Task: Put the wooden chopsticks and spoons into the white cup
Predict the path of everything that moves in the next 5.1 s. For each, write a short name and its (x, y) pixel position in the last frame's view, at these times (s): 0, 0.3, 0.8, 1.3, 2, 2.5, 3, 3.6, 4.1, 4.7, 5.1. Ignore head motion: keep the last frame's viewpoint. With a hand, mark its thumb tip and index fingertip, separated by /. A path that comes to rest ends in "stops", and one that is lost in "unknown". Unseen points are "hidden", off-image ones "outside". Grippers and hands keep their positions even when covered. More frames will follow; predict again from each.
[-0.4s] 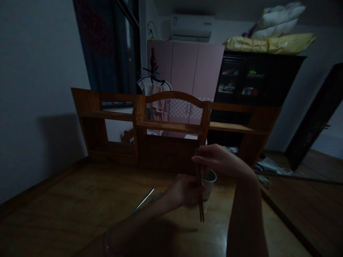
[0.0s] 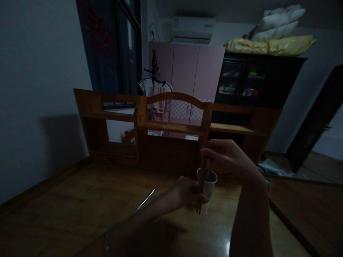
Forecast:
pair of wooden chopsticks: (203, 178) (215, 162) (221, 163) (216, 167) (217, 169) (219, 168) (215, 167) (215, 167) (219, 170) (222, 170) (225, 167)
left hand: (209, 199)/(205, 197) (198, 204)/(198, 202) (193, 184)/(190, 190) (191, 179)/(189, 185) (188, 175)/(185, 180) (178, 164)/(176, 169) (179, 164)/(176, 169) (179, 164)/(176, 169) (174, 167)/(172, 170) (168, 201)/(165, 195) (172, 199)/(171, 193)
right hand: (204, 152)/(207, 157) (243, 130)/(241, 137) (238, 139)/(238, 147) (226, 151)/(226, 156) (227, 155)/(227, 159) (232, 149)/(232, 153) (224, 154)/(225, 154) (221, 156)/(220, 159) (226, 156)/(227, 160) (229, 151)/(232, 156) (240, 142)/(241, 148)

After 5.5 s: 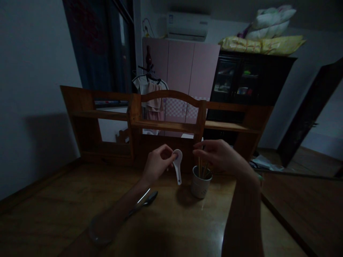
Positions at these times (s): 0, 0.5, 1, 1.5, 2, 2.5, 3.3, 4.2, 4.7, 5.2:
pair of wooden chopsticks: (203, 164) (202, 172) hidden hidden hidden hidden hidden hidden hidden hidden
white ceramic spoon: (177, 164) (181, 163) (201, 159) (195, 168) (195, 170) stops
short metal spoon: (146, 203) (146, 203) (146, 203) (146, 203) (146, 203) (146, 203) (146, 203) (164, 181) (172, 171) (177, 159)
left hand: (178, 155)/(174, 156) (180, 149)/(178, 153) (172, 145)/(179, 154) (173, 146)/(178, 157) (174, 147)/(178, 159) (172, 145)/(178, 159) (175, 148)/(180, 160) unknown
right hand: (196, 151)/(195, 149) (182, 154)/(185, 159) (207, 152)/(203, 154) (201, 163)/(196, 167) (202, 166)/(196, 170) (201, 166)/(198, 171) (201, 163)/(199, 167) (196, 158)/(200, 166) (180, 165)/(181, 164) (170, 164)/(166, 161)

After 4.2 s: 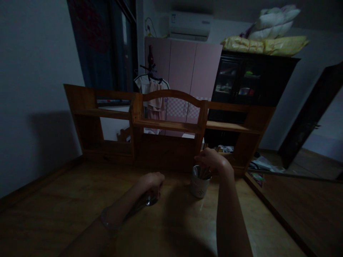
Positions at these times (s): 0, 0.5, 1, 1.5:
short metal spoon: (166, 178) (174, 170) (179, 158) (184, 144)
right hand: (197, 158)/(201, 166) (181, 164)/(182, 163) (172, 163)/(168, 160) (191, 147)/(188, 137)

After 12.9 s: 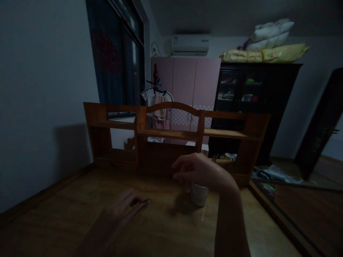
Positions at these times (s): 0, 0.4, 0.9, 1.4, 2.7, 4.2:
long metal spoon: hidden (163, 179) (190, 141) (221, 138) (203, 167) (201, 178)
right hand: (177, 175)/(174, 171) (167, 186)/(167, 184) (205, 135)/(204, 136) (229, 134)/(231, 139) (202, 153)/(201, 160) (200, 165)/(206, 176)

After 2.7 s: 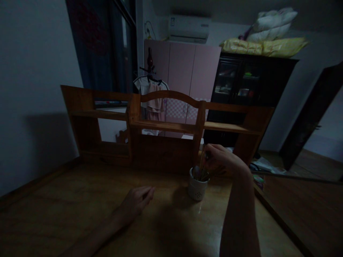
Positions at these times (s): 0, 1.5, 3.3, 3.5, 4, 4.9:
long metal spoon: (205, 163) (202, 173) hidden hidden hidden hidden
right hand: (204, 148)/(202, 155) (201, 160)/(207, 172) (199, 161)/(206, 173) (195, 164)/(201, 174) (195, 160)/(199, 169) (195, 159)/(199, 165)

